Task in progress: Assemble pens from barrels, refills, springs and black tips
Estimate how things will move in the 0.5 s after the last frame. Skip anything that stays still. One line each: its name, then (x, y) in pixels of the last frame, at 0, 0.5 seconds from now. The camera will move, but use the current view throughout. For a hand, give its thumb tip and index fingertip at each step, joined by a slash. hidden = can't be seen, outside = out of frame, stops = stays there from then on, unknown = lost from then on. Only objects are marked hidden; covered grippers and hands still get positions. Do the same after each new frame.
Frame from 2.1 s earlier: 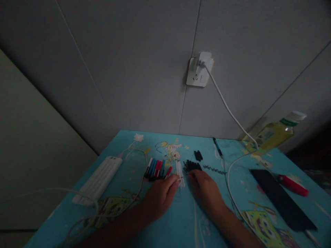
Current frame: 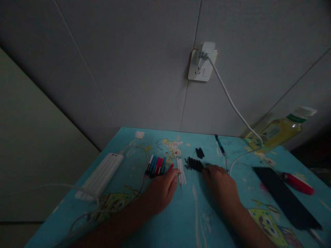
black pen tip section: (200, 168) (192, 169)
left hand: (176, 179)/(180, 177) (177, 178)/(176, 185)
right hand: (207, 170)/(207, 172) (200, 172)/(198, 168)

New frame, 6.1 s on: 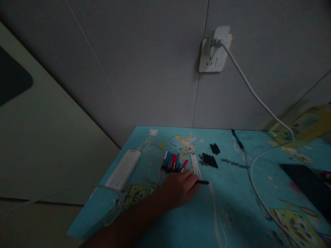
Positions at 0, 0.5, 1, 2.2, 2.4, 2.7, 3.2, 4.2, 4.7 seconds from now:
black pen tip section: (203, 183) (203, 182) (202, 181) (202, 178) (201, 180) (202, 179) (203, 181) (202, 171) (205, 176)
left hand: (199, 186)/(196, 183) (199, 187)/(197, 184) (198, 185)/(196, 182) (195, 181)/(195, 180) (196, 182)/(197, 182) (197, 182)/(196, 183) (198, 183)/(199, 180) (195, 178)/(196, 180) (197, 183)/(200, 177)

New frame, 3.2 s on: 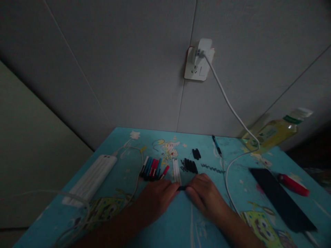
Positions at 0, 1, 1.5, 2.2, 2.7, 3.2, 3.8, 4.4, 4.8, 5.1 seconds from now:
red pen barrel with clip: hidden (169, 184) (173, 187) (173, 188) (173, 188) (174, 187) (173, 186) (173, 189) stops
black pen tip section: (183, 188) (182, 178) (184, 184) (184, 185) (184, 184) (184, 184) (184, 183) (183, 185) stops
right hand: (189, 188)/(186, 189) (193, 177)/(190, 175) (192, 180)/(189, 178) (192, 182)/(189, 180) (193, 182)/(189, 179) (193, 181)/(189, 179) (192, 181)/(188, 178) (190, 185)/(189, 182) stops

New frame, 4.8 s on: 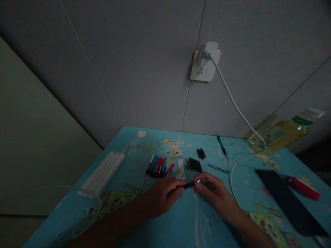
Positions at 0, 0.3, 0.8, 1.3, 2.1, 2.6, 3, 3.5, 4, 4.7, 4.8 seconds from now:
red pen barrel with clip: (179, 187) (179, 186) hidden hidden (172, 167) (171, 170) (172, 171) (170, 167) (171, 168) (174, 175) (174, 173)
black pen tip section: (189, 185) (189, 184) (187, 184) (186, 181) (189, 177) (185, 180) (186, 182) (182, 181) (183, 182) (184, 199) (184, 194)
left hand: (181, 191)/(188, 187) (182, 191)/(188, 185) (181, 186)/(185, 184) (180, 183)/(185, 178) (180, 181)/(182, 181) (177, 171)/(180, 175) (177, 173)/(181, 176) (175, 170)/(175, 178) (176, 171)/(175, 180) (176, 180)/(180, 187) (176, 176)/(181, 178)
right hand: (197, 185)/(194, 184) (196, 184)/(194, 183) (194, 185)/(195, 194) (194, 186)/(191, 186) (197, 184)/(194, 190) (192, 190)/(187, 186) (193, 186)/(189, 199) (188, 191)/(187, 194) (188, 191)/(187, 197) (188, 205)/(190, 229) (188, 200)/(189, 222)

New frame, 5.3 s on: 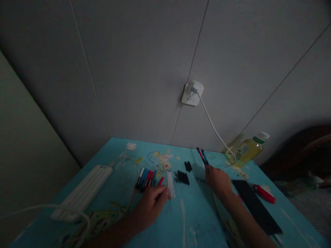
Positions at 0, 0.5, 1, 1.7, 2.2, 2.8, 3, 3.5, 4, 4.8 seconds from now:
red pen barrel: (160, 182) (160, 182) (160, 182) (160, 182) (161, 180) (166, 186) (168, 186) (167, 183) (168, 181) (164, 182)
left hand: (169, 190)/(169, 202) (171, 198)/(162, 211) (171, 200)/(161, 212) (171, 202)/(161, 212) (164, 187)/(163, 193) (163, 188)/(165, 188) (162, 189)/(166, 186) (161, 184)/(165, 181) (163, 184)/(167, 182) (163, 180)/(167, 177)
right hand: (207, 169)/(207, 173) (206, 165)/(209, 169) (205, 167)/(209, 166) (211, 167)/(214, 169) (186, 184)/(184, 183) (179, 184)/(176, 183) (178, 182)/(176, 183) (180, 175)/(177, 174) (170, 157)/(169, 157) (185, 182)/(182, 181)

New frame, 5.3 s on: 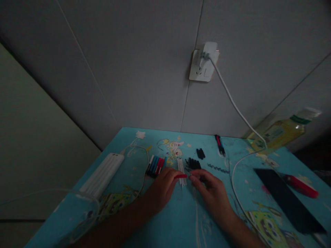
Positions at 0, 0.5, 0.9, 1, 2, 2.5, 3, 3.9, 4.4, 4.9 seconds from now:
right hand: (193, 179)/(189, 175) (194, 182)/(187, 179) (193, 184)/(186, 180) (192, 184)/(185, 180) outside outside outside (185, 181)/(179, 178) (184, 182)/(176, 178) (189, 180)/(184, 174)

